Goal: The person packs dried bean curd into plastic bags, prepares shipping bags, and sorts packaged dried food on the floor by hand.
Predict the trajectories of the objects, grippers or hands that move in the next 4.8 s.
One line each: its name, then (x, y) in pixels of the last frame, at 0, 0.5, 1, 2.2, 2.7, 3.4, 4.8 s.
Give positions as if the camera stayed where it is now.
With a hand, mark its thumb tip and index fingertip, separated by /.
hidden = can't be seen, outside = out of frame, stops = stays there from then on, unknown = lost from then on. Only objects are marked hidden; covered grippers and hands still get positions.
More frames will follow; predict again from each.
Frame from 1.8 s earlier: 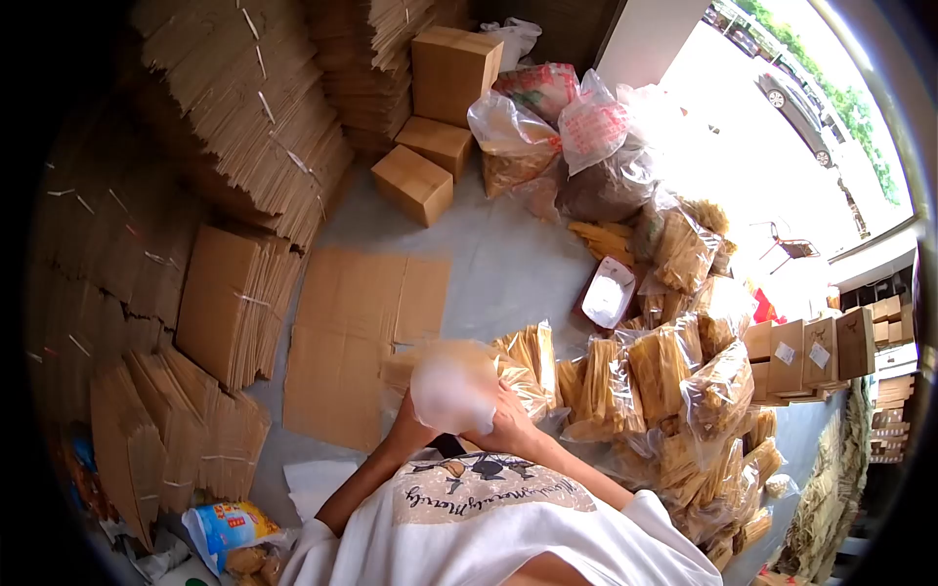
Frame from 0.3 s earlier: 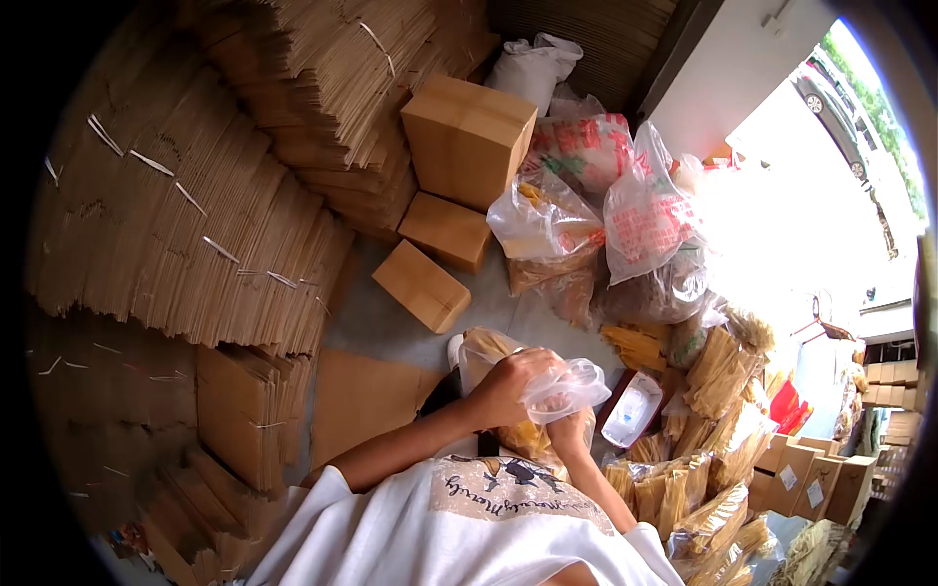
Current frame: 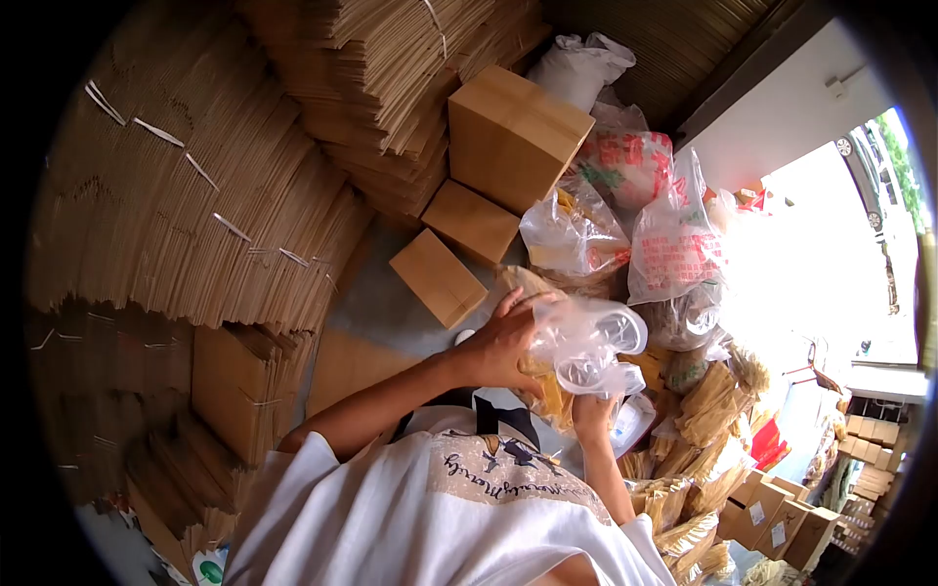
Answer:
clear bag of bean curd pieces: (557, 356) (536, 299) (536, 118) (527, 100) stops
small sealed cardboard box: (438, 277) (438, 277) (438, 277) (438, 277) (439, 284) (466, 267) (468, 217)
left hand: (537, 390)/(565, 309) (457, 270)/(517, 289) (504, 123)/(522, 118) (405, 252)/(391, 245) (397, 263)/(394, 257) (412, 247)/(402, 239) (543, 303)/(537, 294)
right hand: (578, 371)/(587, 353) (566, 276)/(564, 271) (541, 137)/(537, 120) (500, 288)/(518, 278) (484, 289)/(475, 292) (539, 272)/(535, 277) (616, 430)/(613, 428)

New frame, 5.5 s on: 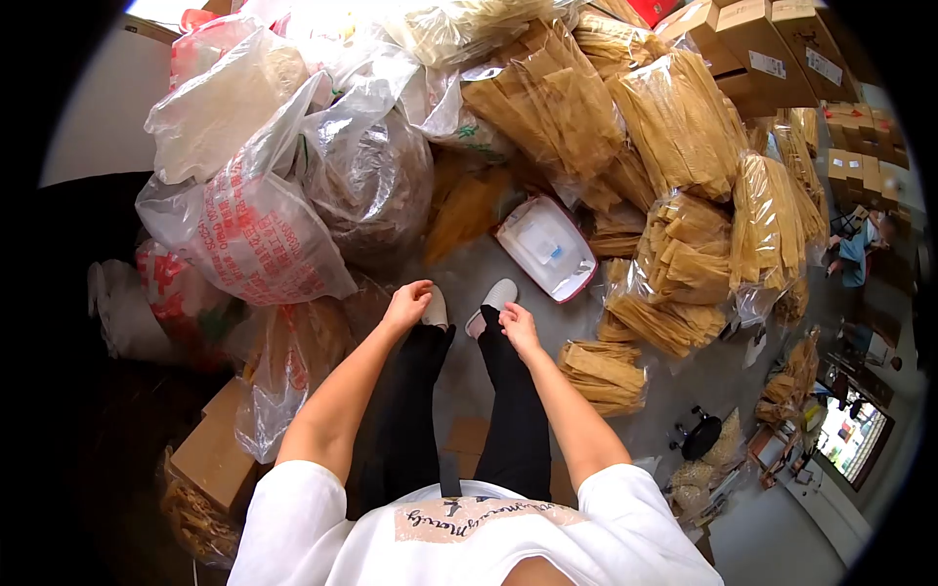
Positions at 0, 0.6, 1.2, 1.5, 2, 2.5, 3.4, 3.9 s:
bunch of dried bean curd sheets: (466, 209) (463, 209) (467, 226) (469, 224) (460, 225) (464, 230) stops
left hand: (427, 296)/(427, 283) (457, 197)/(434, 180) (456, 227)/(430, 206) (452, 222)/(436, 210) (435, 206)/(429, 211) (438, 210)/(431, 210) (448, 180)/(442, 171) (467, 248)/(441, 214)
right hand: (502, 315)/(506, 303) (507, 185)/(515, 172) (538, 203)/(539, 187) (513, 218)/(510, 213) (473, 223)/(458, 216) (450, 166)/(444, 153) (504, 200)/(505, 202) (482, 225)/(493, 205)

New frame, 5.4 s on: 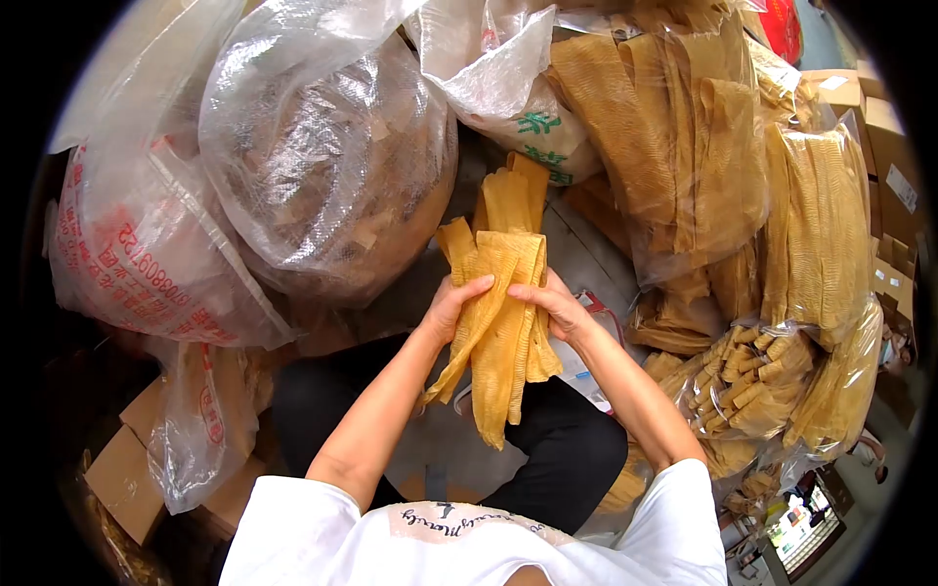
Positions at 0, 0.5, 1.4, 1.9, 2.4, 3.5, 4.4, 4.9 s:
translucent bean curd bag with red logo: (205, 418) (205, 418) (205, 418) (196, 396) (216, 381) (204, 444) (183, 461) (166, 467)
left hand: (486, 276)/(495, 267) (546, 523)/(550, 464) outside (159, 480)/(150, 479) (179, 476)/(185, 474) outside outside outside
right hand: (517, 291)/(507, 259) (590, 532)/(586, 440) unknown

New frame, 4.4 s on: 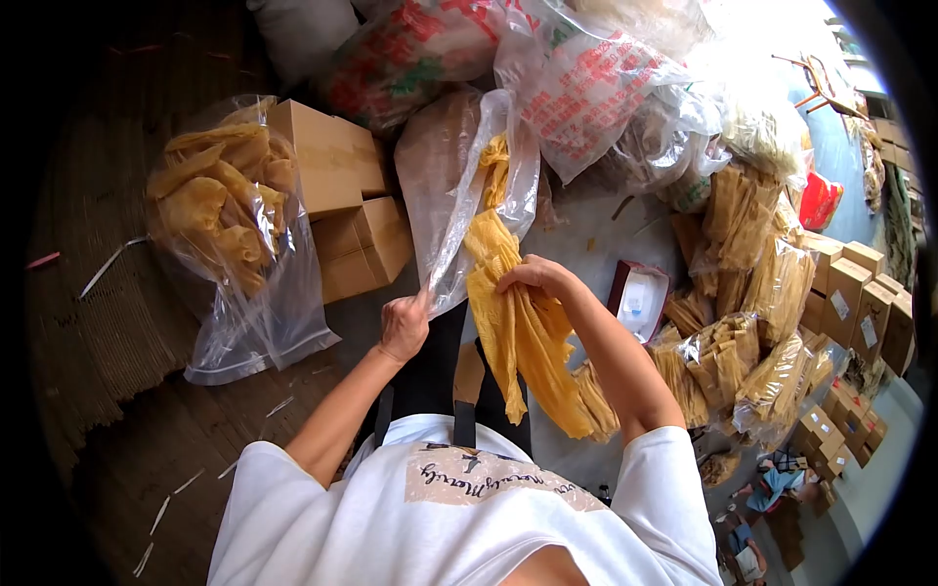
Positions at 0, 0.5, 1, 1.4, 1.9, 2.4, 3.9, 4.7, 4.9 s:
bunch of dried bean curd sheets: (520, 315) (461, 226) (442, 164) (474, 180) (474, 180) hidden hidden hidden hidden
translucent bean curd bag with red logo: (462, 183) (465, 172) (453, 178) (470, 187) (452, 164) (479, 175) hidden hidden hidden
left hand: (427, 299)/(433, 280) (409, 278)/(412, 258) (381, 239)/(400, 246) (379, 235)/(398, 244) (371, 188)/(386, 186) (436, 165)/(441, 158) (641, 461)/(643, 450) (614, 524)/(615, 515) (618, 494)/(617, 487)
right hand: (501, 287)/(506, 288) (511, 168)/(497, 174) (465, 200)/(463, 207) (481, 274)/(496, 263) (485, 205)/(494, 213) (540, 380)/(547, 364) (461, 517)/(462, 510) (518, 561)/(516, 557) (524, 555)/(523, 552)

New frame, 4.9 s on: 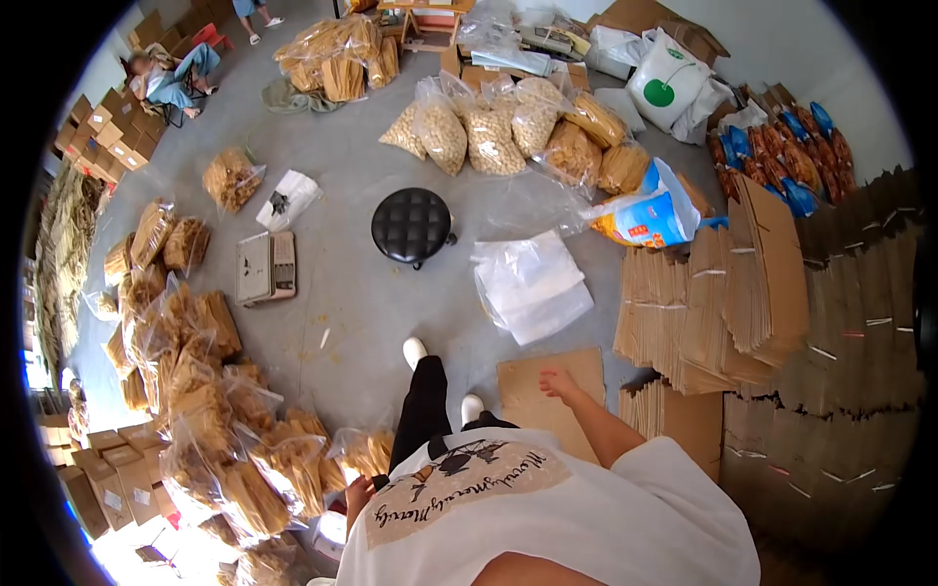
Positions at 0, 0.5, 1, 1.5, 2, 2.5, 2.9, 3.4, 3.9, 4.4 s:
left hand: (364, 479)/(364, 475) (303, 342)/(302, 340) (293, 295)/(294, 295) (293, 271)/(297, 272) (263, 107)/(264, 110) (303, 94)/(306, 98) (332, 65)/(331, 70) (380, 47)/(386, 49) (388, 43)/(395, 41) (390, 43)/(395, 42)
right hand: (540, 379)/(540, 375) (495, 324)/(495, 320) (477, 251)/(474, 252) (427, 176)/(429, 179) (397, 116)/(398, 119) (405, 127)/(406, 130) (423, 60)/(425, 64) (445, 42)/(446, 44) (480, 71)/(479, 72) (485, 63)/(490, 74)

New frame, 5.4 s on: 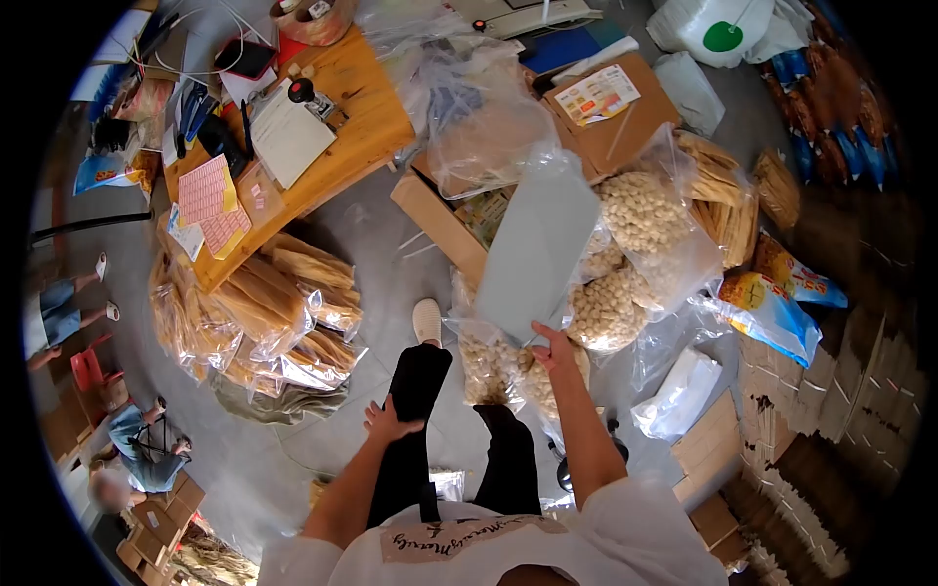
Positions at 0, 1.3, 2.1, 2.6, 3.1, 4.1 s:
pale gray shipping bag: (538, 246) (514, 499) (443, 562) (437, 567) outside outside
left hand: (417, 424)/(384, 391) (515, 474)/(541, 467) (446, 548)/(466, 535) (439, 546)/(441, 534) outside/(470, 585) outside
right hand: (535, 326)/(538, 323) outside/(558, 577) outside outside outside outside

